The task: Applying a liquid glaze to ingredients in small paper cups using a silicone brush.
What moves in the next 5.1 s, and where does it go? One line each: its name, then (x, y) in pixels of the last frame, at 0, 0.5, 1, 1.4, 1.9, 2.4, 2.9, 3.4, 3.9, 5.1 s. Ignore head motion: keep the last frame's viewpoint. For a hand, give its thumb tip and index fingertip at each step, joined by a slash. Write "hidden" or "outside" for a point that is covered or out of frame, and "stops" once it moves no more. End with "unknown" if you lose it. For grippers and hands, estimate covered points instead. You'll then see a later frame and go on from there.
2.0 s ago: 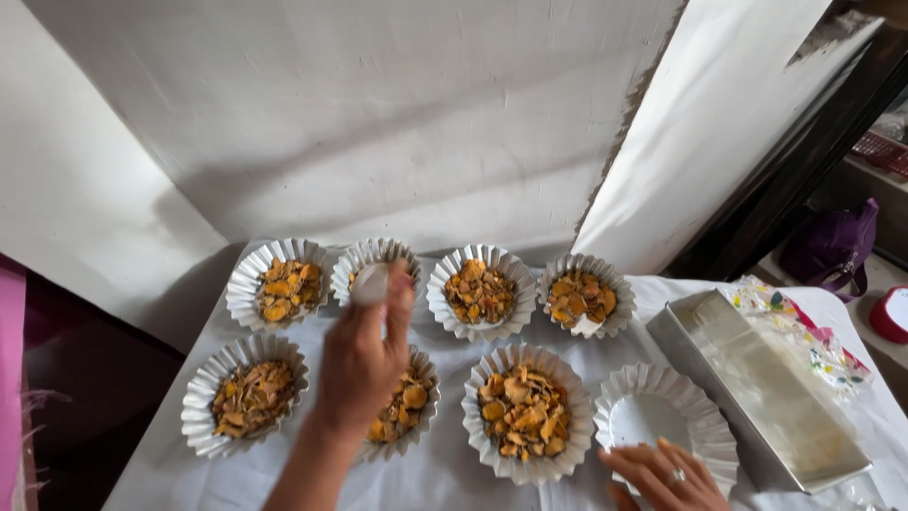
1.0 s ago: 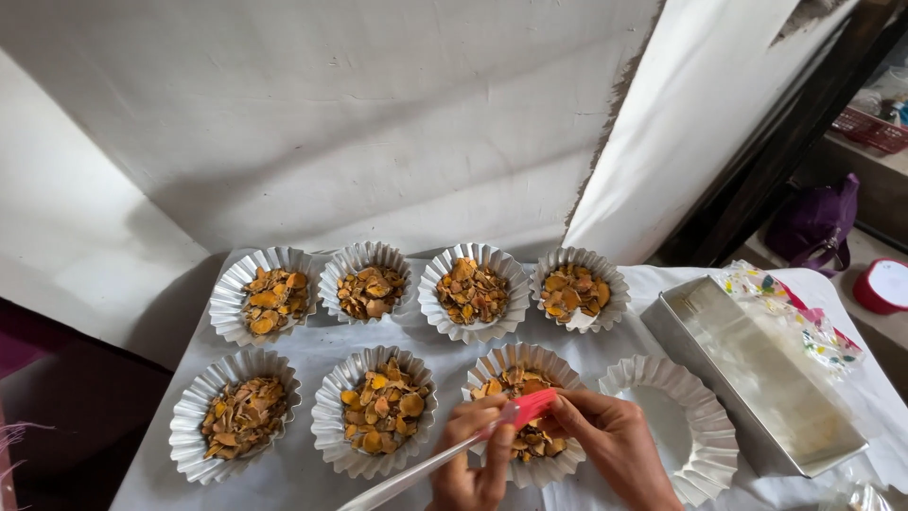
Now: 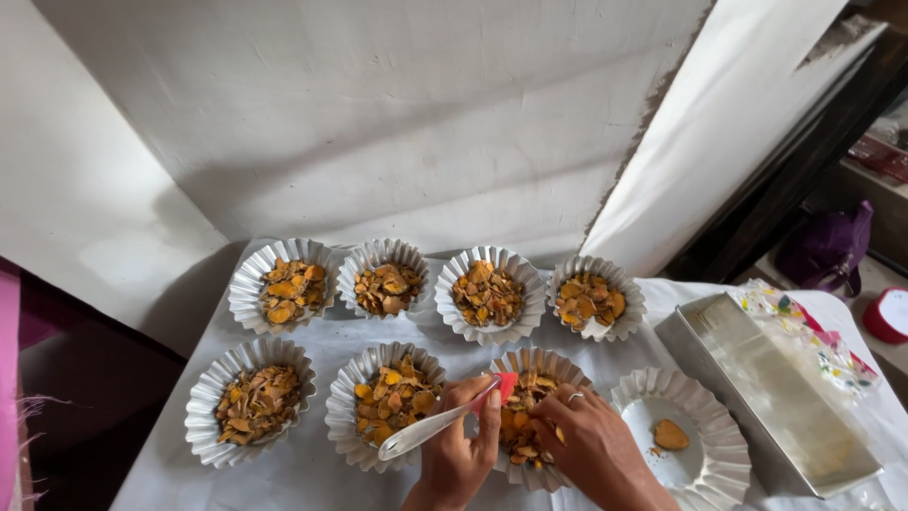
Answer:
red silicone brush with clear handle: (451, 414) (476, 418) (454, 443) (457, 424) (468, 417) (463, 420) (460, 420) (446, 438) (452, 400) (440, 429)
narrow dried orange-brown slice: hidden hidden (570, 390) (661, 389) (666, 404) stops
left hand: (495, 400)/(489, 381) (520, 413)/(516, 400) (514, 424)/(510, 402) (510, 407)/(504, 390) (516, 411)/(513, 395) (510, 408)/(505, 395) (506, 404)/(501, 394) (503, 414)/(501, 402) (505, 399)/(505, 392) (499, 410)/(493, 396)
right hand: (536, 421)/(536, 413) (558, 411)/(550, 401) (577, 402)/(565, 391) (669, 412)/(659, 393) (622, 487)/(611, 452) (600, 443)/(602, 415) (541, 415)/(555, 411) (550, 404)/(551, 409) (565, 417)/(560, 421) (547, 410)/(541, 398)

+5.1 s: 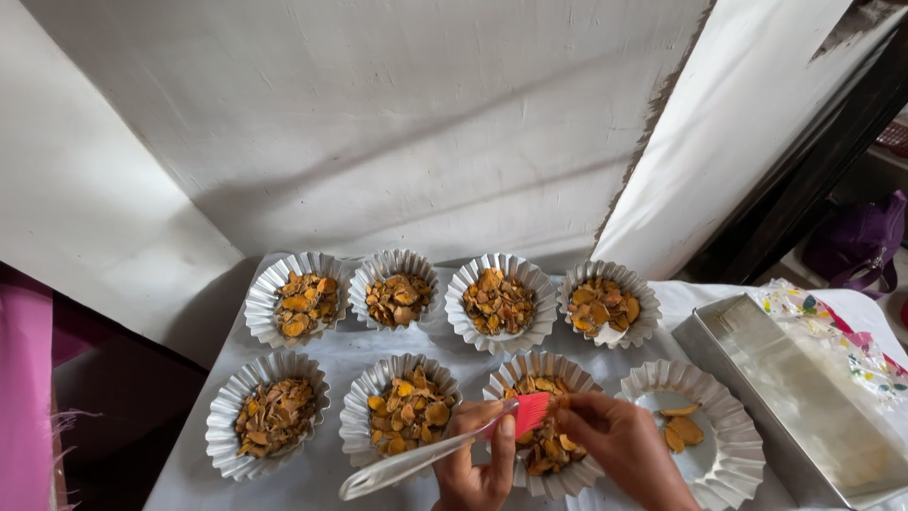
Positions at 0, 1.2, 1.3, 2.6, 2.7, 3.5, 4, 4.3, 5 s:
red silicone brush with clear handle: (448, 446) (466, 443) (464, 442) (483, 462) (475, 459) (482, 466) (499, 476) (488, 472) (471, 438)
left hand: (508, 426)/(502, 411) (513, 418)/(507, 401) (512, 417)/(506, 400) (522, 430)/(516, 413) (518, 429)/(511, 412) (529, 446)/(522, 429) (549, 450)/(541, 425) (533, 452)/(527, 432) (512, 434)/(512, 415)
right hand: (560, 422)/(554, 409) (547, 423)/(541, 402) (544, 422)/(541, 410) (675, 432)/(678, 402) (638, 432)/(641, 398) (568, 431)/(568, 424) (584, 424)/(562, 424) (584, 431)/(563, 426) (667, 443)/(671, 425)

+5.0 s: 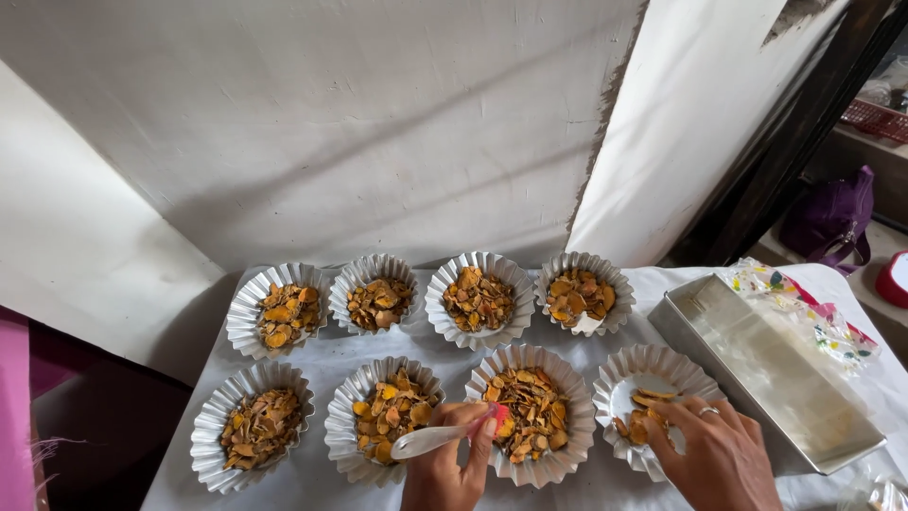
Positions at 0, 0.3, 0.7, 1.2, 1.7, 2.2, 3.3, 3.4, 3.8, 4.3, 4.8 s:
red silicone brush with clear handle: (451, 433) (434, 418) (435, 417) (441, 440) (429, 436) (416, 434) (474, 466) (469, 446) (451, 444) (456, 463) (449, 462)
dried orange-brown slice: hidden hidden hidden (536, 395) (545, 412) hidden hidden hidden hidden hidden hidden
left hand: (490, 426)/(490, 408) (488, 402)/(484, 385) (483, 402)/(481, 387) (497, 421)/(489, 403) (485, 419)/(478, 401) (472, 411)/(463, 393) (515, 434)/(505, 413) (508, 423)/(500, 407) (495, 416)/(487, 398) (499, 442)/(487, 418) (496, 430)/(486, 410)
right hand: (646, 425)/(650, 408) (548, 427)/(553, 395) (546, 413)/(539, 412) (545, 412)/(525, 375) (551, 422)/(541, 407) (546, 423)/(535, 403) (552, 407)/(546, 404) (572, 410)/(567, 401) (584, 412)/(588, 394) (546, 411)/(543, 406) (614, 412)/(616, 421)

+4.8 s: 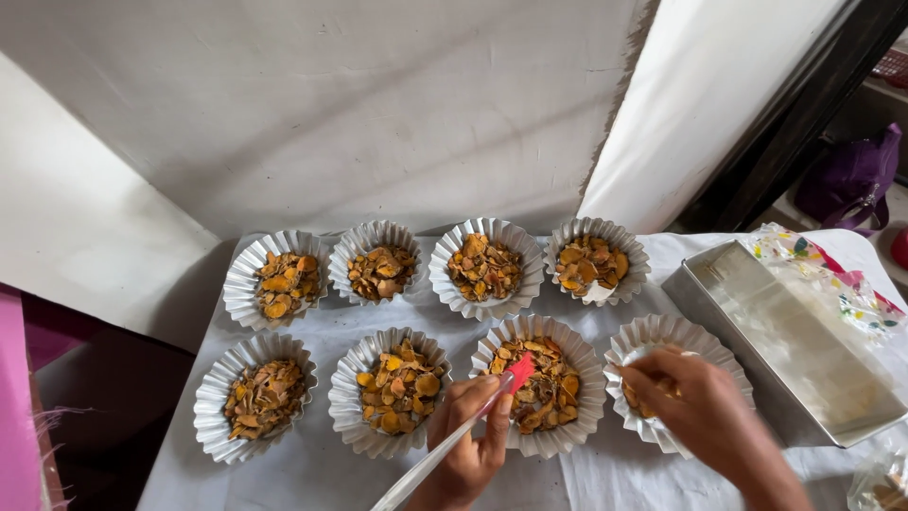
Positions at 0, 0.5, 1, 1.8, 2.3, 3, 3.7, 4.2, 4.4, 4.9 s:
red silicone brush with clear handle: (455, 436) (443, 429) (467, 441) (450, 418) (453, 421) (449, 412) (446, 413) (453, 415) (448, 415) (448, 423)
dried orange-brown slice: hidden hidden hidden hidden hidden hidden hidden (572, 373) (640, 393) hidden
left hand: (503, 403)/(493, 383) (497, 394)/(486, 378) (513, 414)/(502, 394) (501, 392)/(492, 374) stops
right hand: (625, 382)/(626, 391) (547, 393)/(560, 385) (548, 384)/(546, 383) (583, 382)/(583, 361) (556, 396)/(560, 392) (642, 378)/(650, 384) (546, 367)/(557, 375) (586, 387)/(583, 388) (642, 396)/(654, 410) (545, 342)/(552, 340)

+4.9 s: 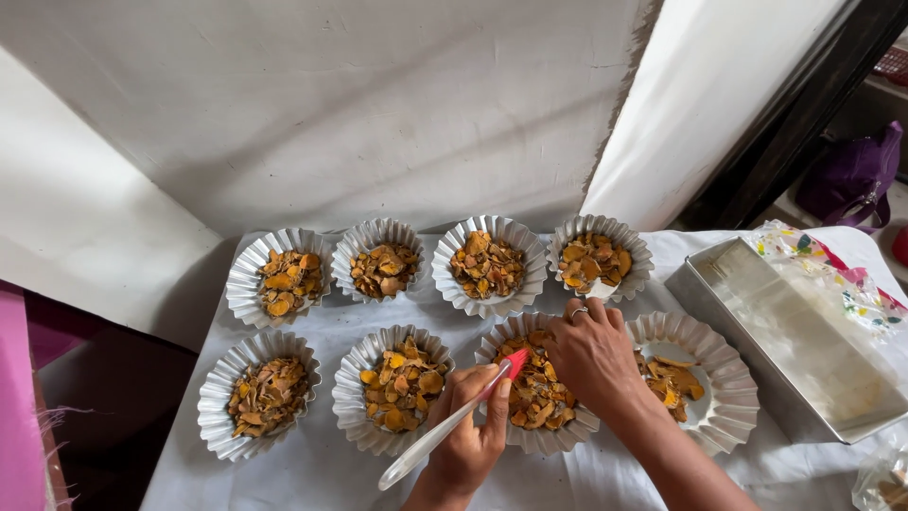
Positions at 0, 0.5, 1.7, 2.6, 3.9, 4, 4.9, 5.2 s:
red silicone brush with clear handle: (455, 417) (456, 416) (453, 420) (477, 419) (466, 415) stops
dried orange-brown slice: hidden hidden hidden hidden hidden hidden (580, 357) (648, 370)
left hand: (505, 386)/(496, 370) (505, 385)/(495, 370) (504, 387)/(494, 369) (524, 401)/(515, 384) (512, 389)/(503, 375) stops
right hand: (551, 339)/(558, 336) (535, 343)/(554, 340) (590, 383)/(589, 360) (564, 368)/(556, 367) (563, 364)/(566, 364) (560, 363)/(564, 363) (586, 371)/(582, 367) (649, 381)/(659, 392)

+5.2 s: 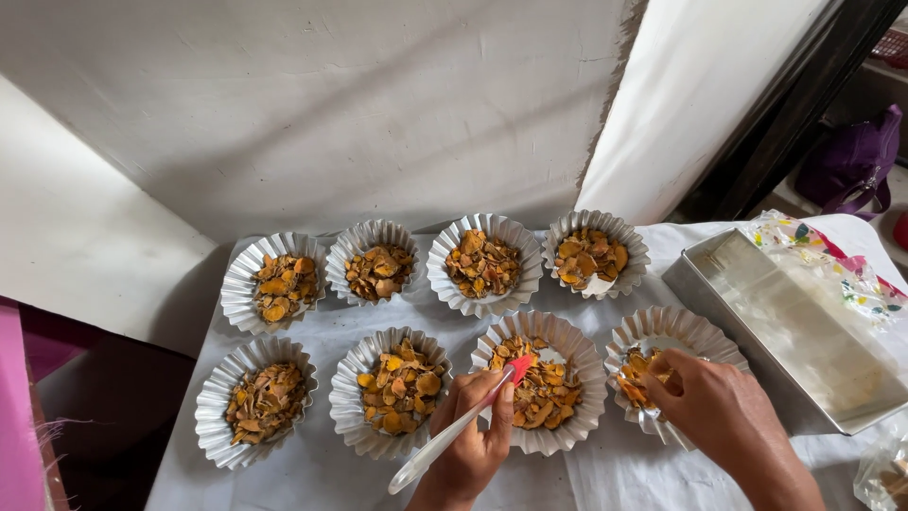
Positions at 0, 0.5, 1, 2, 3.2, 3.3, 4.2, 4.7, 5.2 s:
red silicone brush with clear handle: (464, 422) (455, 423) (478, 438) (434, 428) (435, 430) (442, 433) (458, 429) (475, 433) (463, 425)
left hand: (508, 391)/(499, 375) (502, 391)/(493, 375) (516, 410)/(505, 392) (483, 390)/(469, 372) (489, 393)/(477, 376) (497, 402)/(483, 382) (501, 390)/(492, 374) (517, 405)/(507, 388) (513, 394)/(504, 378)
right hand: (647, 379)/(658, 390) (555, 380)/(561, 381) (548, 372)/(540, 372) (519, 383)/(518, 362) (552, 360)/(545, 343) (546, 362)/(542, 337) (542, 367)/(544, 354) (548, 374)/(540, 369) (623, 372)/(626, 357)

